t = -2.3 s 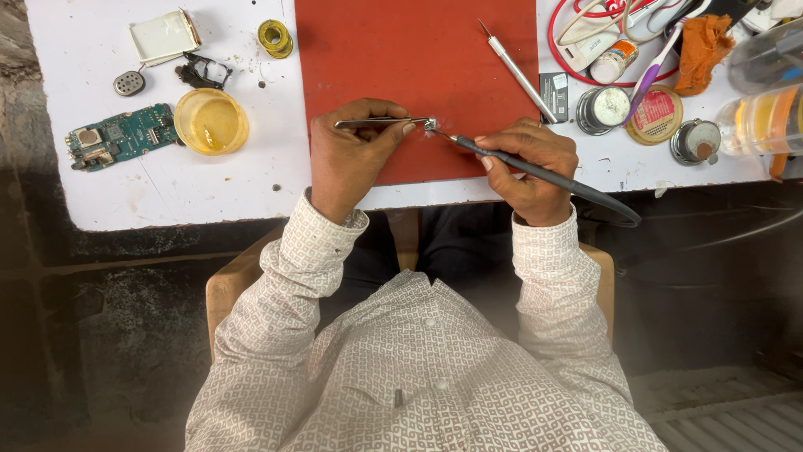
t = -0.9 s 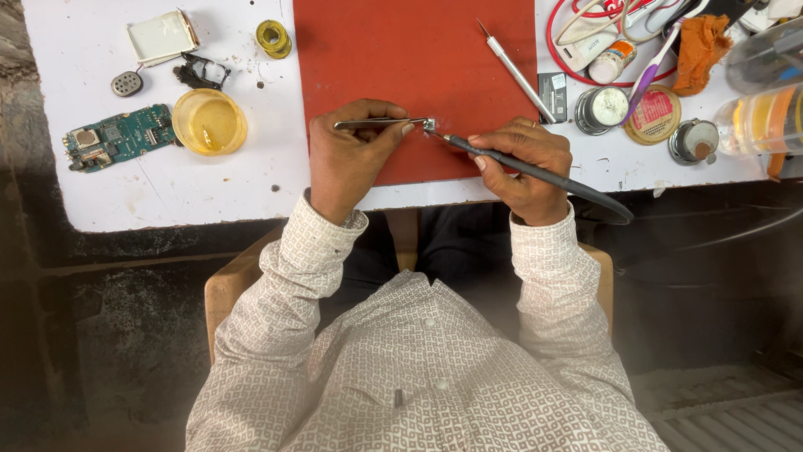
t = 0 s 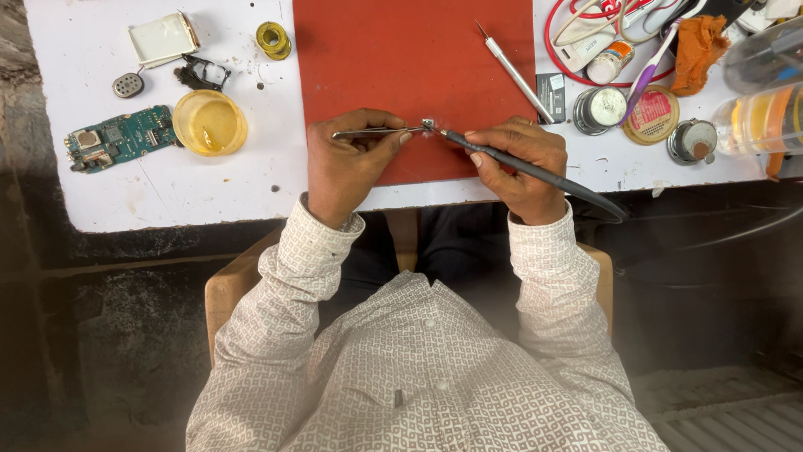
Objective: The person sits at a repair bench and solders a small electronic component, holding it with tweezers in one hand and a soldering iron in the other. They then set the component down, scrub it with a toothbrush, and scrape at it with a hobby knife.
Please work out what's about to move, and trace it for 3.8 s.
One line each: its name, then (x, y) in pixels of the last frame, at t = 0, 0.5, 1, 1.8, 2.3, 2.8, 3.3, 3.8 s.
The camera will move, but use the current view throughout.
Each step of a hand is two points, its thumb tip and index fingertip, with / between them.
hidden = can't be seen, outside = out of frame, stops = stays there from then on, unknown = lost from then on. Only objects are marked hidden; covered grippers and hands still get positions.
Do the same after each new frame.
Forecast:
black soldering iron: (508, 159) (509, 159) (509, 160) (516, 160) (516, 161) (514, 160) (514, 160) (532, 154)
right hand: (471, 150)/(473, 132) (472, 151)/(475, 132) (472, 150)/(475, 132) (479, 150)/(481, 134) (477, 149)/(480, 133) (476, 149)/(480, 133) (475, 149)/(478, 133) (504, 141)/(508, 126)

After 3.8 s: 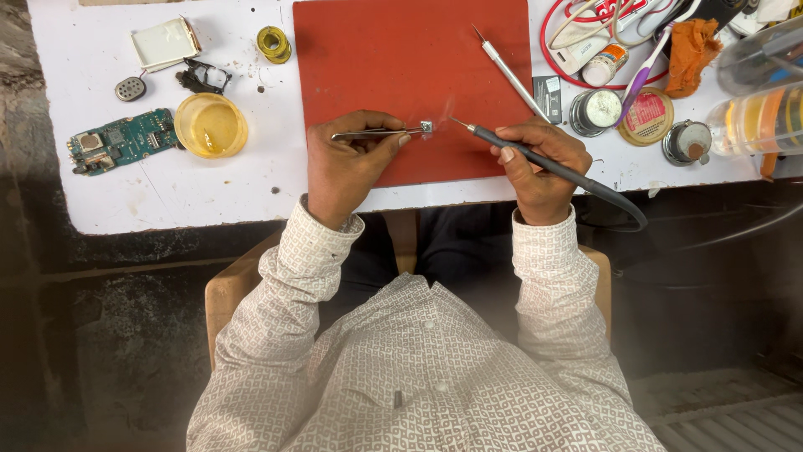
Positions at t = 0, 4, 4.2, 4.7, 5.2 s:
metal tweezers: (375, 133) (319, 78) (327, 76) (295, 59) (261, 60)
left hand: (404, 136)/(399, 125) (319, 111)/(316, 99) (331, 111)/(325, 102) (314, 101)/(314, 94) (296, 94)/(289, 91)
right hand: (502, 143)/(505, 128) outside (681, 447)/outside (533, 156)/(538, 140) (641, 33)/(661, 17)

